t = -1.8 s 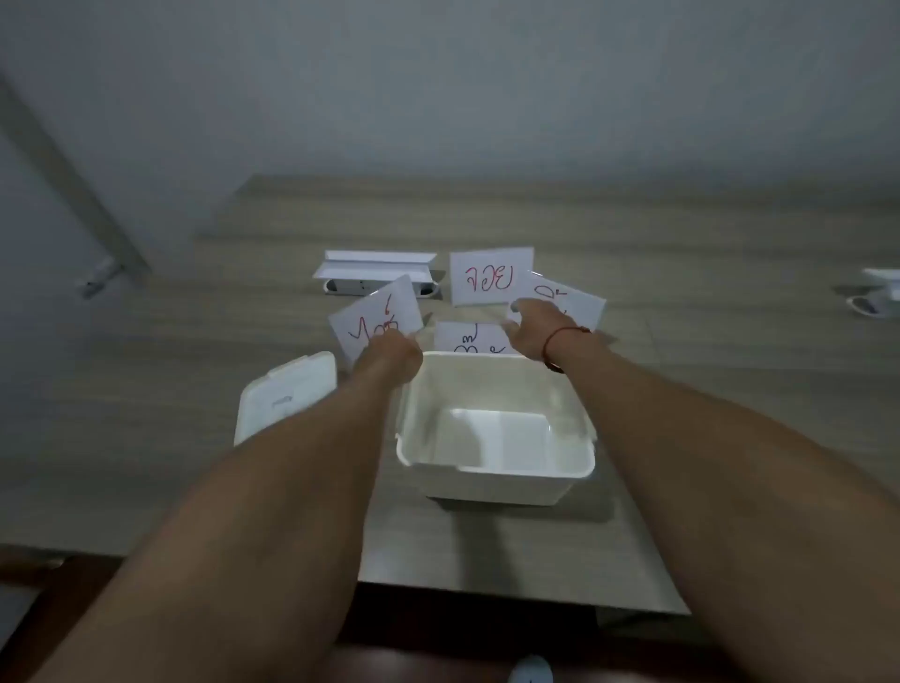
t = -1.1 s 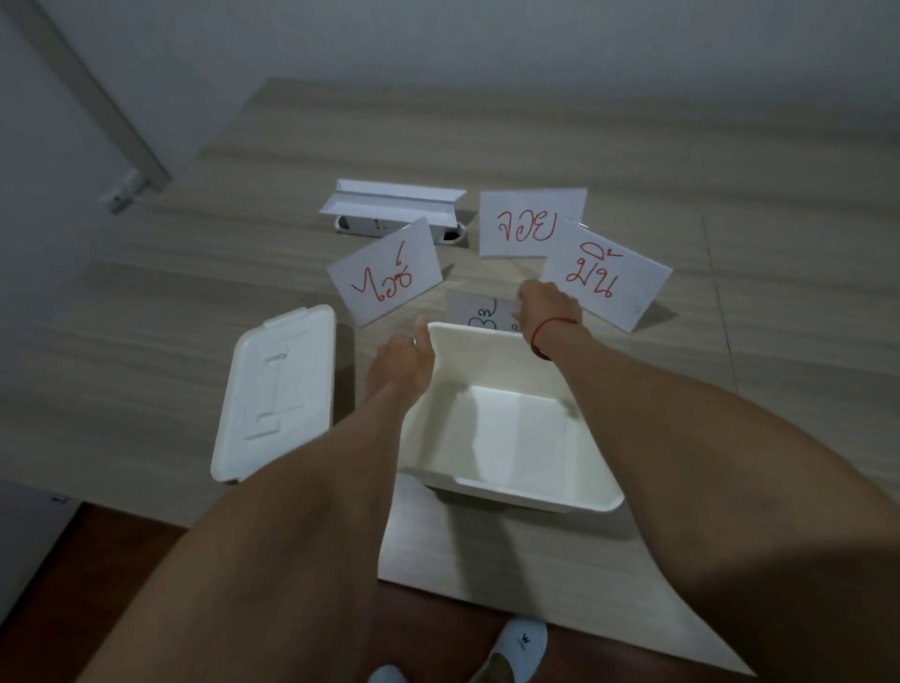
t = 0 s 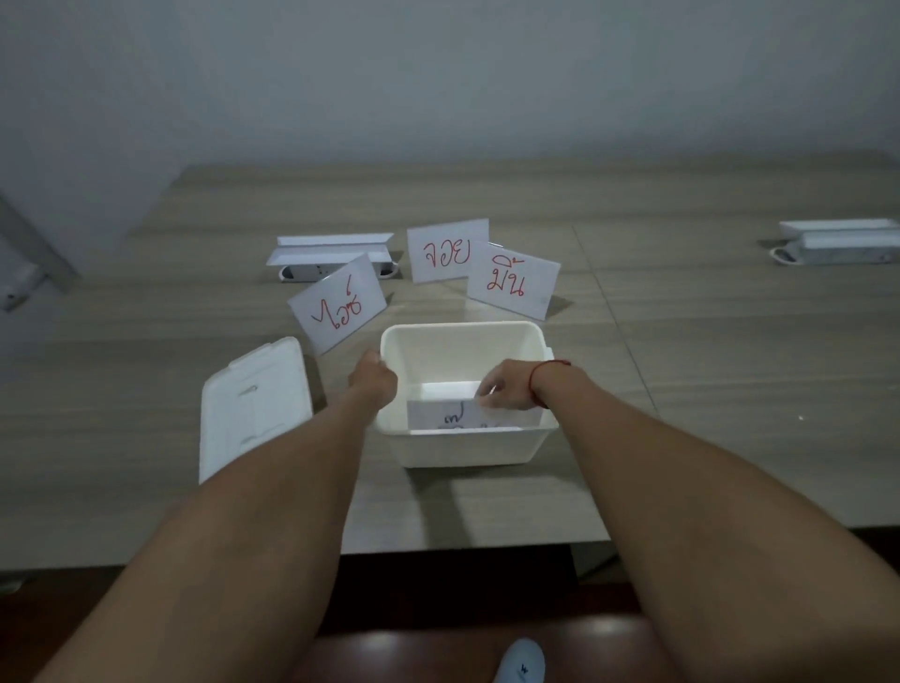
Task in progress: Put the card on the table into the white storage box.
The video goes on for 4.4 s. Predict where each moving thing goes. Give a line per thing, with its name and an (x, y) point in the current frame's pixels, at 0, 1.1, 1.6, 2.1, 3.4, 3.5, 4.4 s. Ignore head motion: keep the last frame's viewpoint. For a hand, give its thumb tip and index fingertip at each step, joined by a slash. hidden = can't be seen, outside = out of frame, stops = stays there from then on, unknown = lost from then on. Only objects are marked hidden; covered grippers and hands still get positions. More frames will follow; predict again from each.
white storage box: (464, 393) (447, 326) (441, 325) (444, 321) (440, 284) (441, 282) (460, 295)
white card with blue writing: (457, 415) (449, 378) (448, 374) (451, 367) (448, 340) stops
white card with red word ไอซ์: (337, 303) (337, 303) (351, 298) (380, 212) (447, 325) stops
white card with red word มิ้น: (512, 280) (512, 280) (512, 280) (512, 280) (504, 261) (506, 264) (468, 214)
left hand: (381, 367)/(384, 353) (373, 291)/(378, 303) (339, 289)/(333, 287) (356, 168)/(344, 186) (373, 270)/(366, 281) (372, 270)/(366, 280) (383, 279)/(382, 290)
right hand: (483, 398)/(477, 402) (505, 305)/(526, 276) (503, 295)/(515, 266) (509, 302)/(521, 292) (521, 261)/(525, 248) (521, 265)/(522, 262) (499, 191)/(494, 198)

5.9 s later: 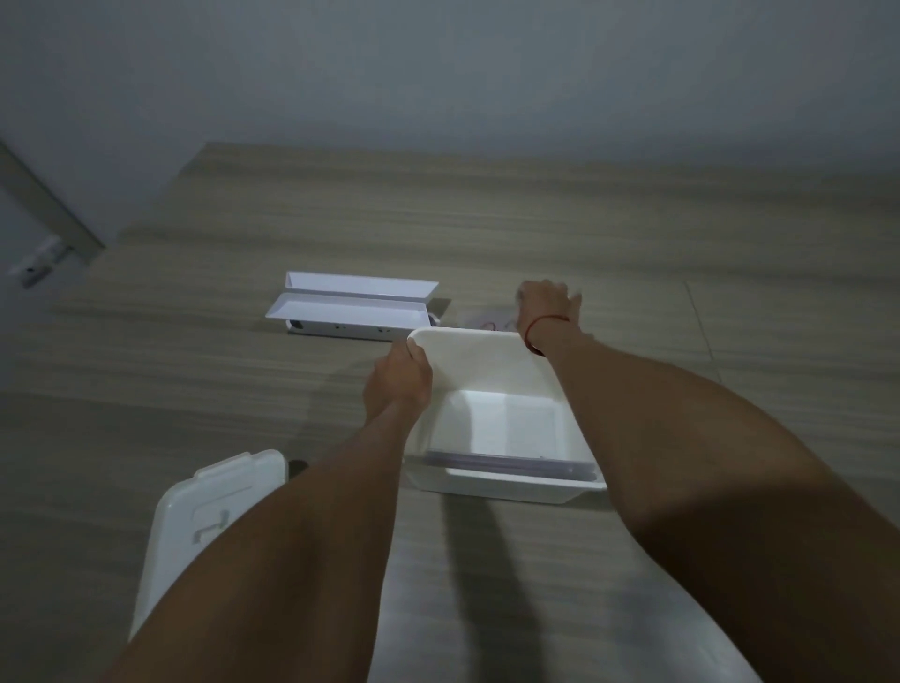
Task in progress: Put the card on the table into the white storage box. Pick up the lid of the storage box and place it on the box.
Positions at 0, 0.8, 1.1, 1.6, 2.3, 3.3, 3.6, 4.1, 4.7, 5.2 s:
white storage box: (495, 414) (512, 449) (513, 456) (512, 450) (516, 507) stops
white box lid with handle: (207, 521) (207, 521) (207, 521) (207, 521) (207, 521) (221, 527) (204, 439) (329, 410) (529, 425) (525, 402)
white card with red word จอย: (492, 321) (530, 331) (516, 419) (512, 461) hidden hidden hidden hidden hidden hidden
left hand: (409, 338)/(405, 350) (403, 368)/(406, 369) (404, 372)/(407, 369) (406, 372)/(410, 365) (119, 497)/(120, 520) (156, 526)/(145, 504) (131, 465)/(134, 429) (282, 481)/(299, 445) (402, 403)/(378, 396) (429, 402)/(398, 396)
right hand: (523, 310)/(525, 294) (552, 294)/(539, 276) (529, 383)/(518, 380) (504, 450)/(513, 448) (247, 459)/(286, 426) (284, 513)/(304, 509) (334, 375)/(337, 388) (433, 417)/(421, 400) (661, 447)/(670, 461) (648, 404)/(657, 408)

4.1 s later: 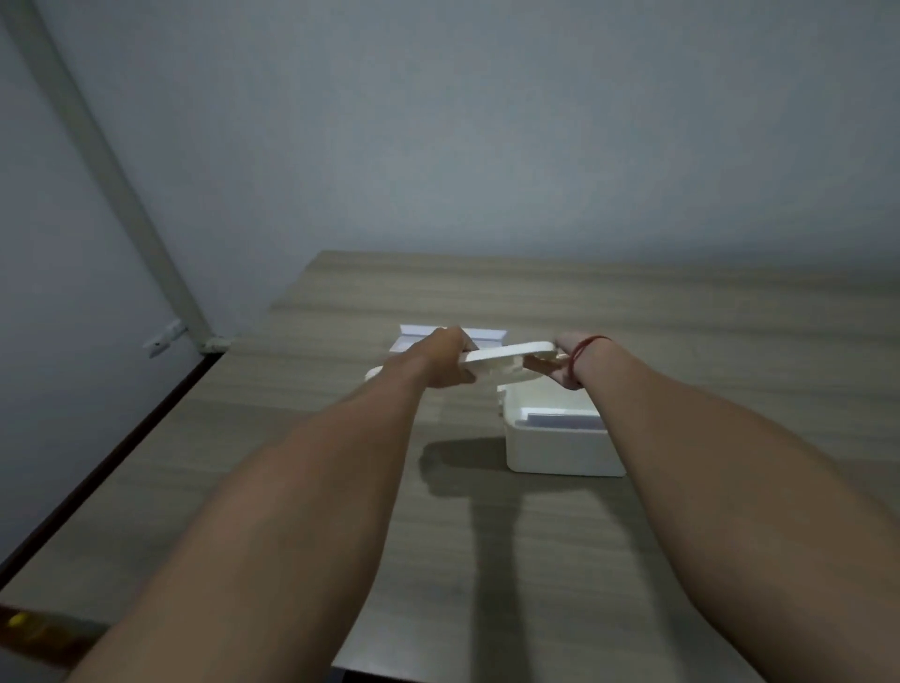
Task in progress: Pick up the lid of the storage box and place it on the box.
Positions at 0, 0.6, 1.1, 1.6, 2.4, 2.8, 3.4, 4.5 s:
white storage box: (562, 430) (562, 430) (562, 430) (562, 430) (562, 430) (562, 430) (562, 430) (597, 432)
white box lid with handle: (485, 359) (596, 373) (587, 381) (578, 391) (586, 396) (586, 394) (586, 393) (583, 387)
left hand: (473, 382)/(476, 370) (526, 353)/(505, 360) (527, 374)/(503, 378) (517, 379)/(497, 391) (528, 379)/(501, 399) (524, 374)/(504, 387) (521, 372)/(515, 387) (550, 376)/(506, 365)
right hand: (545, 356)/(536, 352) (668, 376)/(673, 377) (661, 374)/(668, 384) (647, 393)/(654, 400) (651, 384)/(658, 408) (641, 380)/(661, 407) (651, 383)/(663, 395) (626, 380)/(655, 384)

